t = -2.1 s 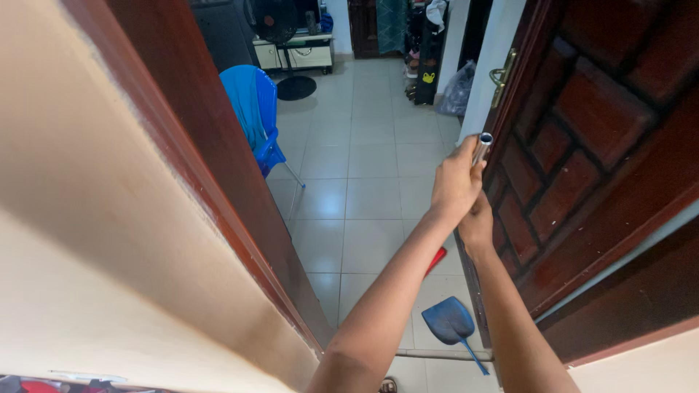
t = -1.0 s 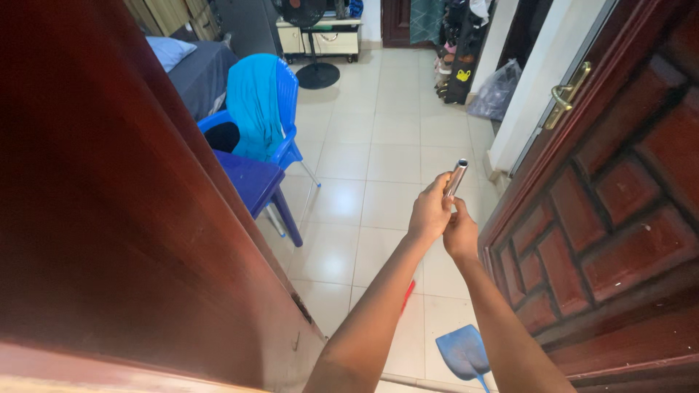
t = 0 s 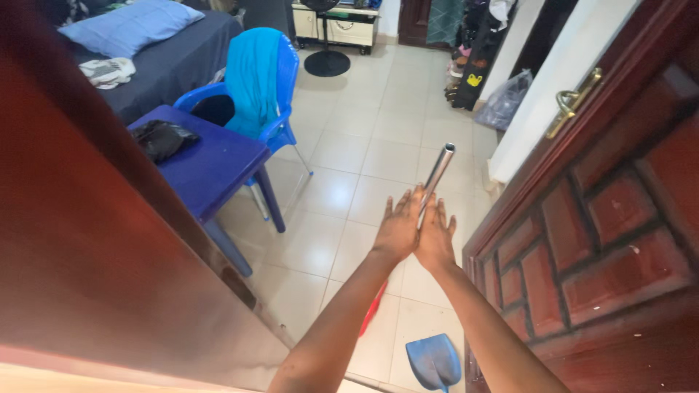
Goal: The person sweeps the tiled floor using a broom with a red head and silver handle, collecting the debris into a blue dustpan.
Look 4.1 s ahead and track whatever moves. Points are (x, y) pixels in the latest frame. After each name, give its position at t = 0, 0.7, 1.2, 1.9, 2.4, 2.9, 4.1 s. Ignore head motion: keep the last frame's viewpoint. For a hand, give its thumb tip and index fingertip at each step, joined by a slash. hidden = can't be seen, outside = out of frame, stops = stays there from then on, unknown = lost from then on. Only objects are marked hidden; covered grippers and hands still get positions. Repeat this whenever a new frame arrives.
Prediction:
broom with red head and silver handle: (377, 300) (377, 310) (375, 316) (371, 335) (370, 341) (375, 344) (396, 357)
left hand: (415, 223)/(419, 186) (403, 242)/(407, 206) (399, 255)/(398, 219) (393, 257)/(388, 234) (382, 286)/(379, 267) (383, 303)/(379, 284) (414, 313)/(409, 303)
right hand: (407, 230)/(432, 193) (396, 251)/(422, 218) (392, 256)/(414, 223) (390, 259)/(405, 239) (381, 290)/(392, 271) (384, 308)/(388, 287) (410, 330)/(425, 308)

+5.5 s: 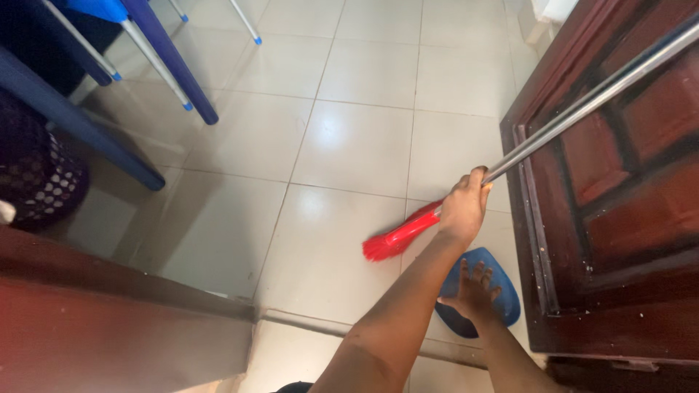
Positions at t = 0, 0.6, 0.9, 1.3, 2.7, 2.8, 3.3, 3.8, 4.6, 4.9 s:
broom with red head and silver handle: (428, 218) (424, 218) (417, 218) (412, 224) (412, 224) (411, 224) (412, 228) (408, 223) (431, 209) (430, 209)
blue plastic dustpan: (481, 290) (481, 290) (481, 290) (481, 290) (481, 290) (481, 290) (481, 290) (481, 290) (457, 259) (458, 258)
left hand: (491, 184)/(483, 170) (487, 181)/(480, 169) (480, 177)/(473, 165) (467, 177)/(457, 167) (464, 175)/(467, 150) (463, 175)/(468, 150) (466, 178)/(469, 158) (434, 182)/(430, 178) (491, 302)/(475, 295) (497, 302)/(476, 295)
right hand: (440, 301)/(465, 260) (443, 291)/(457, 268) (440, 274)/(450, 247) (479, 275)/(500, 258) (462, 194)/(465, 197) (460, 199)/(463, 197) (447, 201)/(437, 182) (443, 195)/(449, 194) (449, 186)/(452, 188) (453, 186)/(456, 188)

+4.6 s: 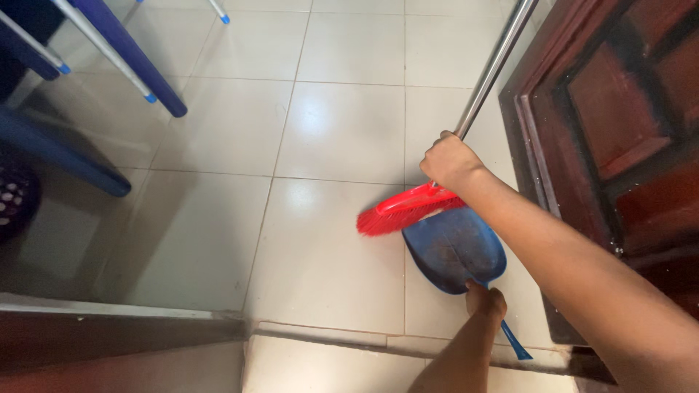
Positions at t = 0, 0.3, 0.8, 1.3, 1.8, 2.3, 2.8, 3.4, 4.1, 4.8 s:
broom with red head and silver handle: (424, 196) (423, 197) (424, 195) (428, 176) (455, 154) (482, 152) (483, 171) (486, 172) (490, 181) (445, 190)
blue plastic dustpan: (455, 251) (456, 249) (447, 244) (430, 240) (403, 221) (390, 213) (386, 210) (391, 189) (403, 203) (413, 209)
left hand: (492, 291)/(474, 284) (497, 291)/(474, 284) (467, 290)/(451, 282) (429, 275)/(418, 272) (399, 257)/(382, 252) (370, 243)/(362, 240) (364, 236)/(357, 238) (368, 218)/(362, 215) (373, 227)/(372, 225) (387, 230)/(385, 226)
right hand: (443, 169)/(447, 171) (448, 169)/(451, 171) (447, 174)/(448, 169) (464, 166)/(462, 159) (500, 147)/(501, 139) (512, 146)/(517, 139) (506, 162)/(516, 155) (504, 164)/(512, 160) (505, 167)/(512, 165) (467, 182)/(471, 183)

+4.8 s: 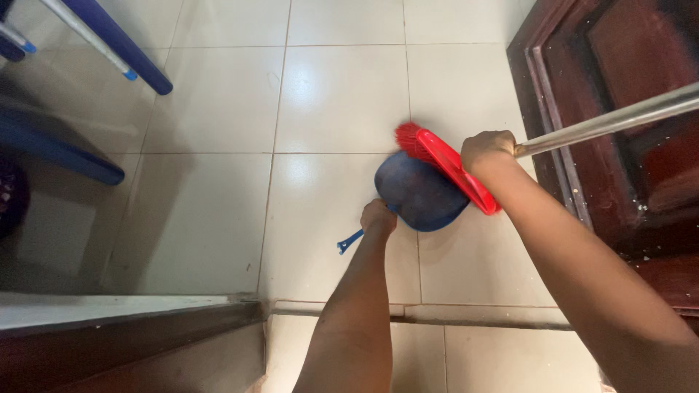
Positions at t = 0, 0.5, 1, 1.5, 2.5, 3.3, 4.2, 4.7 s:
broom with red head and silver handle: (453, 166) (464, 140) (465, 127) (473, 155) (484, 142) (460, 181) (462, 201) (478, 224)
blue plastic dustpan: (419, 192) (416, 191) (414, 190) (418, 189) (417, 191) (414, 207) (416, 215) (420, 226)
left hand: (391, 210)/(389, 206) (390, 216)/(382, 210) (388, 213)/(381, 210) (391, 211)/(388, 210) (398, 212)/(387, 213) (382, 223)/(383, 219) (391, 226)/(380, 213) (383, 229)/(379, 222)
right hand: (477, 156)/(481, 156) (498, 160)/(501, 158) (519, 173)/(522, 166) (525, 201)/(527, 194) (528, 185)/(523, 165) (503, 210)/(494, 186) (508, 229)/(511, 208) (505, 245)/(507, 227)

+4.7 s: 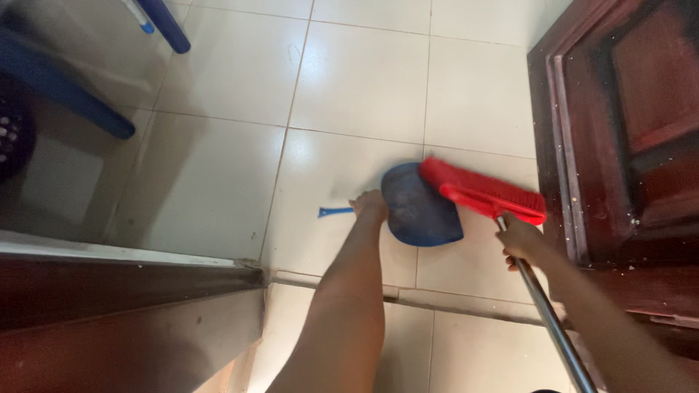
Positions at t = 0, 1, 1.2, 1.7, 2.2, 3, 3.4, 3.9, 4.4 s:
broom with red head and silver handle: (487, 196) (447, 164) (447, 164) (447, 164) (447, 164) (429, 163) (428, 162) (423, 159) (426, 155)
blue plastic dustpan: (421, 205) (402, 184) (402, 184) (402, 184) (402, 184) (402, 184) (402, 184) (375, 173) (380, 186)
left hand: (380, 209)/(377, 202) (423, 156)/(414, 131) (430, 163)/(422, 136) (426, 164)/(416, 138) (415, 171)/(405, 145) (364, 186)/(356, 157) (364, 197)/(356, 179) (356, 199)/(336, 183) (357, 218)/(347, 215)
right hand: (497, 234)/(501, 218) (451, 188)/(471, 157) (446, 187)/(467, 157) (437, 187)/(455, 157) (422, 189)/(438, 155) (437, 206)/(440, 190) (435, 207)/(441, 193) (438, 204)/(439, 181) (443, 201)/(443, 176)

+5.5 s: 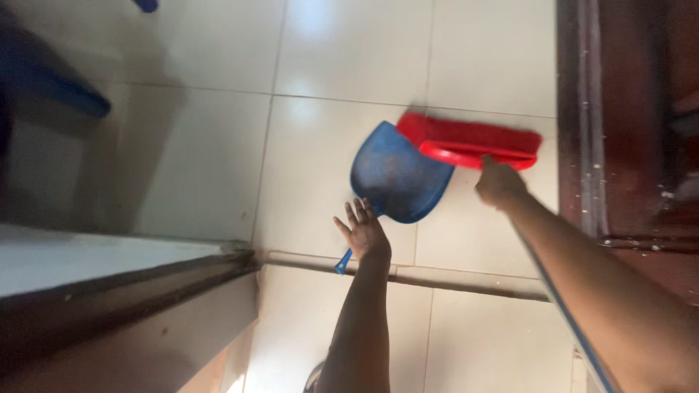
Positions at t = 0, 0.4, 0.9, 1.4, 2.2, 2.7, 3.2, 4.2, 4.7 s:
broom with red head and silver handle: (474, 148) (447, 154) (430, 131) (439, 120) (432, 156) (433, 157) (414, 156) (499, 156) (457, 180)
blue plastic dustpan: (400, 174) (395, 162) (390, 143) (390, 143) (390, 143) (383, 158) (381, 168) (407, 173) (405, 171)
left hand: (376, 226)/(363, 197) (386, 223)/(378, 196) (387, 183)/(379, 157) (394, 168)/(383, 145) (395, 194)/(387, 169) (365, 215)/(359, 202) (370, 218)/(363, 211) (345, 217)/(350, 194) (359, 207)/(357, 194)
right hand: (488, 183)/(487, 163) (464, 196)/(460, 171) (444, 191)/(449, 158) (450, 190)/(453, 153) (445, 210)/(449, 181) (446, 211)/(447, 183) (430, 207)/(432, 179) (514, 203)/(518, 170) (470, 225)/(471, 209)

